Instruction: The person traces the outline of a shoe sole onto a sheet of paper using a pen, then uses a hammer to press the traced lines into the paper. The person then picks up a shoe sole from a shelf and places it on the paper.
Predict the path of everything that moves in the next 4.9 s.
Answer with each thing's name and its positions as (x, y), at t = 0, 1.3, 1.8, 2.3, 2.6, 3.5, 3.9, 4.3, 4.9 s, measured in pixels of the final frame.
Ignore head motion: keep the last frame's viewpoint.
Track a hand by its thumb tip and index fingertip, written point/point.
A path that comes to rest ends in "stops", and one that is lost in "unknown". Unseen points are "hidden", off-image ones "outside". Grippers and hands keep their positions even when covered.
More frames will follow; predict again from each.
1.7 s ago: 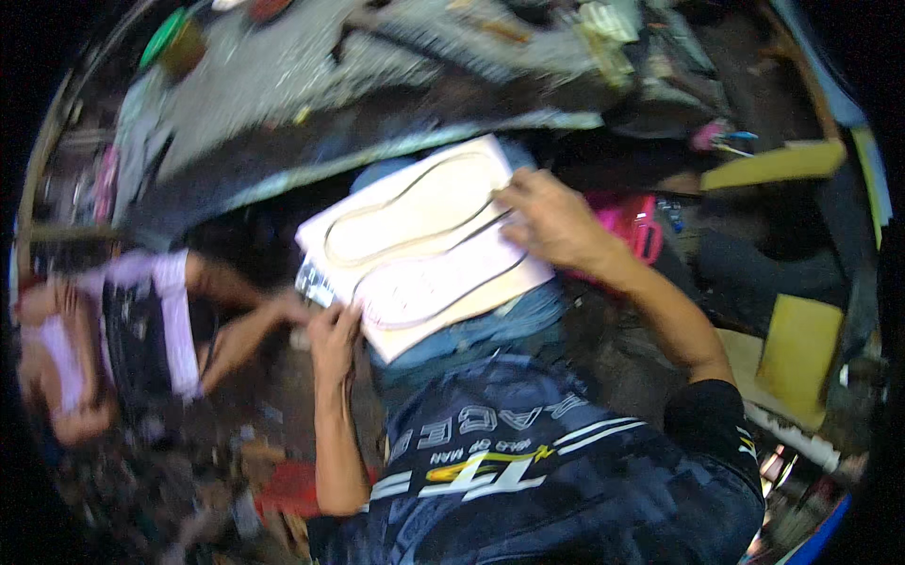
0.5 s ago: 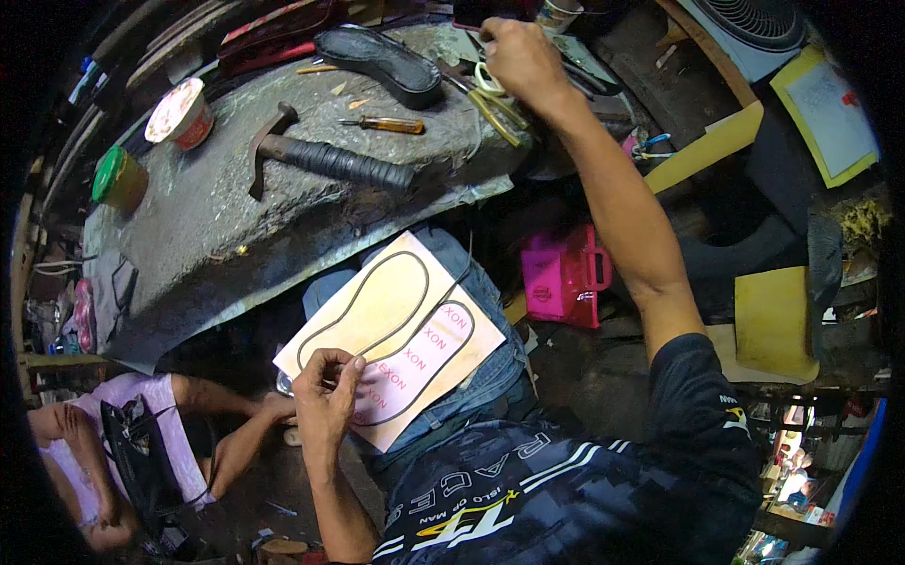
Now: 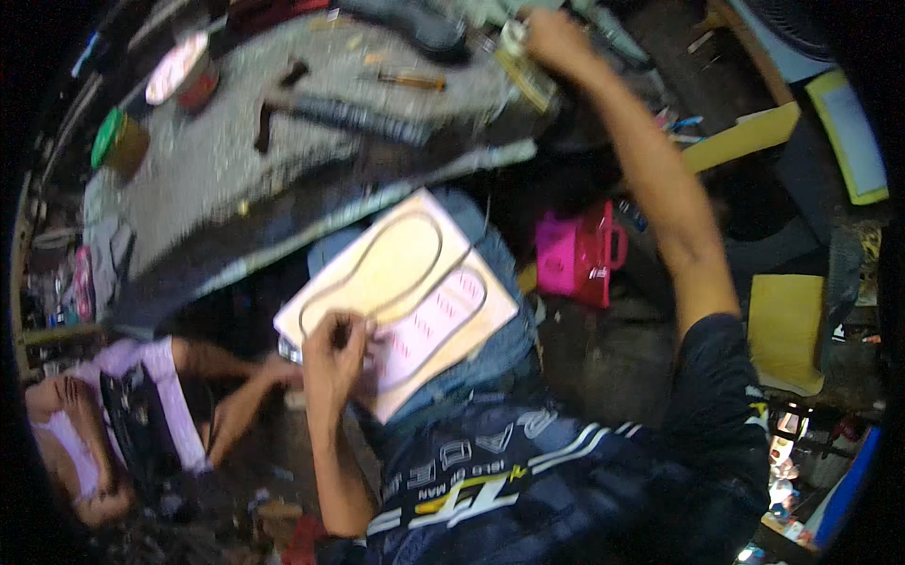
white-handled scissors: (515, 38) (495, 343) (474, 341) (469, 339) (467, 337) (526, 155) (552, 65) stops
white insole with pink lettering: (424, 328) (424, 328) (424, 328) (424, 328) (424, 328) (424, 328) (405, 339) (401, 337) (425, 305)
thin dark cord piece: (450, 271) (407, 234) (413, 233) (424, 232) (424, 231) (530, 401) (484, 399) stops
left hand: (365, 321)/(362, 326) (415, 287)/(408, 286) (422, 286)/(419, 285) (430, 289)/(422, 288) (430, 287)/(422, 286) (498, 412)/(500, 401) (371, 387)/(345, 358) (380, 388)/(338, 349) (372, 384)/(337, 364)
right hand: (529, 39)/(529, 20) (506, 370)/(499, 329) (489, 368)/(483, 333) (478, 364)/(477, 334) (475, 365)/(477, 338) (551, 25)/(556, 9) (468, 318)/(443, 288) (465, 323)/(423, 293) (488, 286)/(478, 273)

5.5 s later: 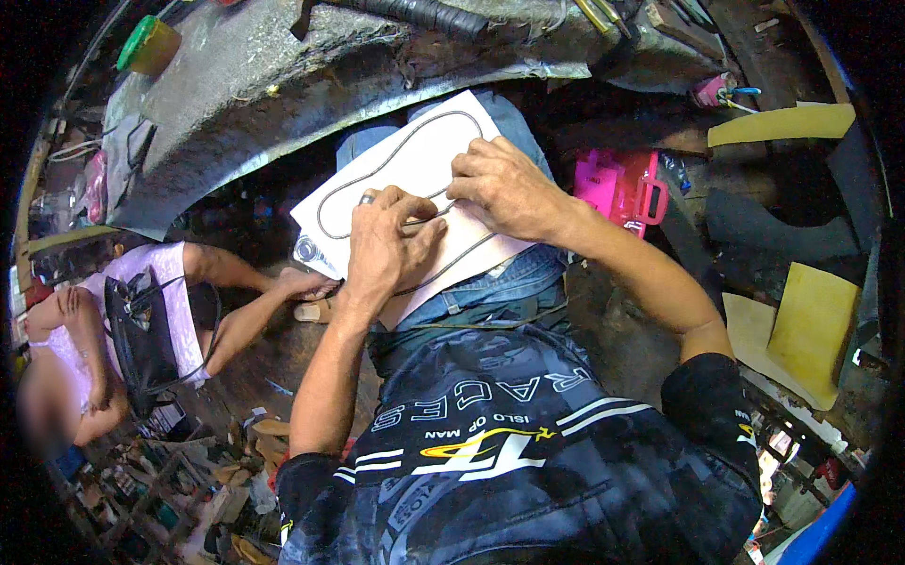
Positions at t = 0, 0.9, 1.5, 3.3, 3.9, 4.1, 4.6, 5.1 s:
cream sheet with two sole outlines: (431, 201) (434, 201) (431, 204) (421, 231) stops
left hand: (438, 227)/(429, 214) (444, 228)/(437, 219) (440, 233)/(433, 227) (423, 261)/(413, 255) (426, 262)/(420, 254) stops
right hand: (458, 205)/(456, 198) (462, 217)/(456, 200) (485, 179)/(506, 136) (464, 233)/(440, 204) (465, 235)/(441, 203) (465, 238)/(444, 205) stops

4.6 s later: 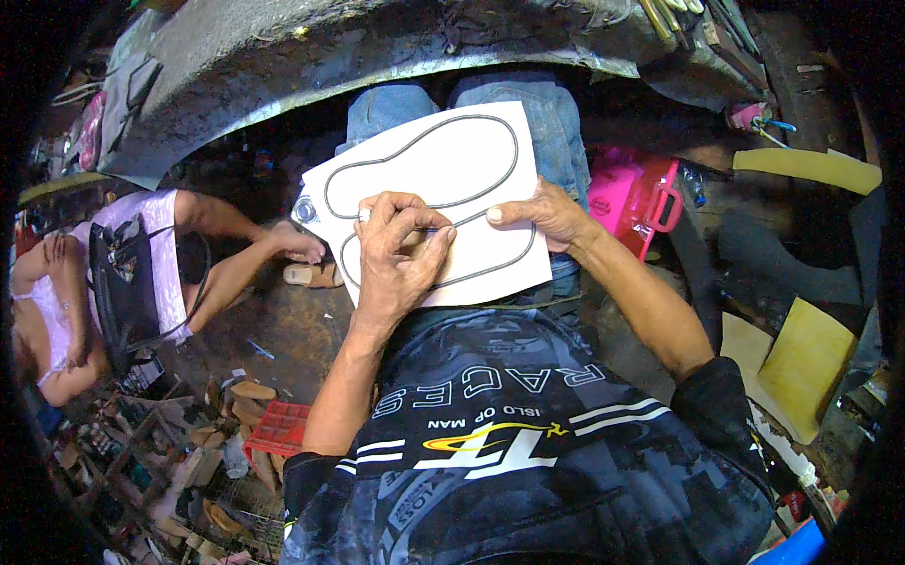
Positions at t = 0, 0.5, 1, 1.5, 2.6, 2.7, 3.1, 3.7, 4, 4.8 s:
cream sheet with two sole outlines: (436, 205) (437, 208) (436, 206) (441, 206) (450, 186) (449, 187) (452, 185) (414, 197) (387, 195) (379, 190)
left hand: (448, 238)/(442, 227) (447, 243)/(440, 233) (448, 241)/(440, 231) (445, 238)/(435, 225) (508, 289)/(508, 282) (494, 286)/(503, 282) (454, 263)/(484, 267) (390, 257)/(387, 241) (364, 239)/(359, 226) (331, 243)/(329, 222)
right hand: (490, 218)/(472, 179) (492, 220)/(472, 177) (491, 220)/(473, 177) (493, 218)/(476, 176) (504, 192)/(503, 180) (499, 191)/(501, 180) (513, 114)/(513, 91) (490, 130)/(493, 102) (449, 231)/(439, 209) (496, 138)/(491, 97)

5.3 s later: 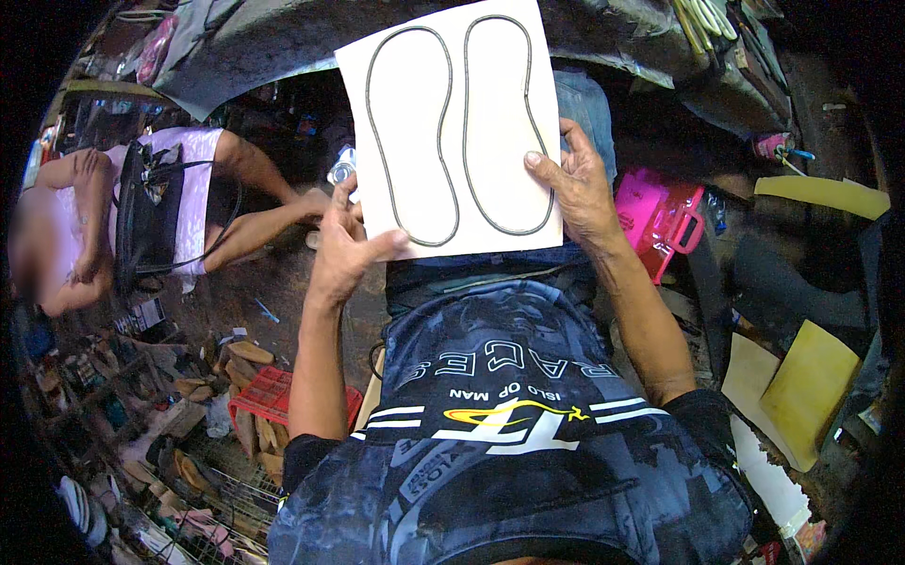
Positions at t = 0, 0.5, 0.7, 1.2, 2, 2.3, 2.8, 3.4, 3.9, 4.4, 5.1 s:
cream sheet with two sole outlines: (454, 134) (464, 145) (465, 146) (466, 148) (477, 152) (471, 149) (470, 156) (486, 161) (485, 162) (479, 154) (495, 145)
left hand: (404, 228)/(366, 168) (431, 236)/(369, 164) (432, 231)/(372, 165) (424, 238)/(367, 173) (406, 224)/(402, 201) (385, 199)/(378, 174) (385, 187)/(386, 167) (398, 174)/(402, 161) (387, 163)/(397, 159) (395, 169)/(401, 171) (393, 166)/(399, 166)
right hand: (524, 153)/(529, 127) (520, 171)/(529, 148) (518, 171)/(529, 148) (521, 171)/(532, 152) (512, 200)/(528, 179) (515, 232)/(516, 230) (472, 162)/(461, 146) (411, 140)/(406, 135) (413, 140)/(400, 128) (462, 97)/(443, 68) outside

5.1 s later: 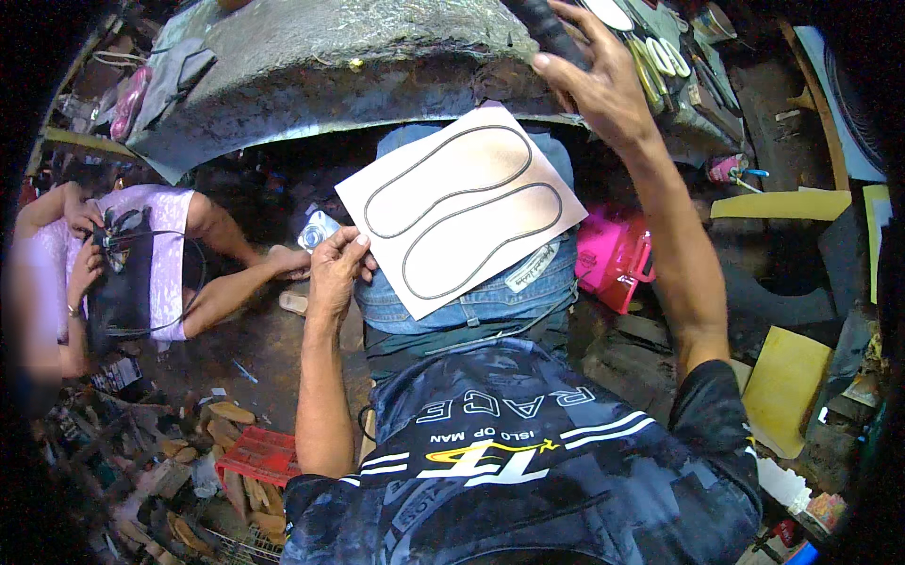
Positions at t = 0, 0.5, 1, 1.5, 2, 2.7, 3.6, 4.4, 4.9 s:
cream sheet with two sole outlines: (461, 209) (466, 209) (465, 213) (460, 220) (445, 224) (411, 235) stops
black shoe sole: hidden hidden hidden hidden hidden (465, 206) (387, 254) stops
left hand: (366, 236)/(371, 235) (380, 231)/(382, 243) (393, 251)/(400, 264) (345, 228)/(359, 230) (345, 234)/(356, 230) (368, 261)/(384, 251) (371, 282)/(397, 262) (380, 281)/(398, 258) (403, 283)/(401, 257)
right hand: (534, 55)/(536, 13) (507, 65)/(509, 19) unknown

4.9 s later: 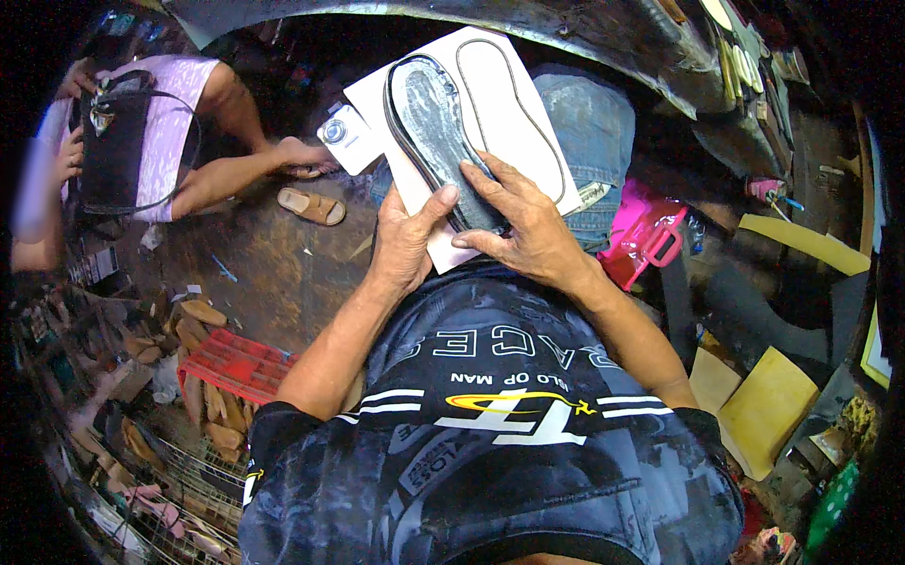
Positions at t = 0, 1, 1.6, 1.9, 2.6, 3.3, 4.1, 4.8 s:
black shoe sole: (441, 144) (428, 148) (438, 146) (438, 152) (425, 156) (417, 169) (438, 142) (438, 141)
left hand: (444, 183)/(443, 159) (421, 196)/(419, 170) (395, 179)/(429, 169) (372, 97)/(389, 91) (395, 121)/(390, 92) (375, 117)/(375, 103) (367, 89)/(388, 82) (397, 156)/(436, 165)
right hand: (462, 241)/(464, 163) (449, 260)/(455, 189) (469, 253)/(472, 189) (472, 260)/(472, 199) (466, 279)/(460, 215) (535, 206)/(542, 178) (483, 233)/(488, 173) (491, 235)/(493, 176)

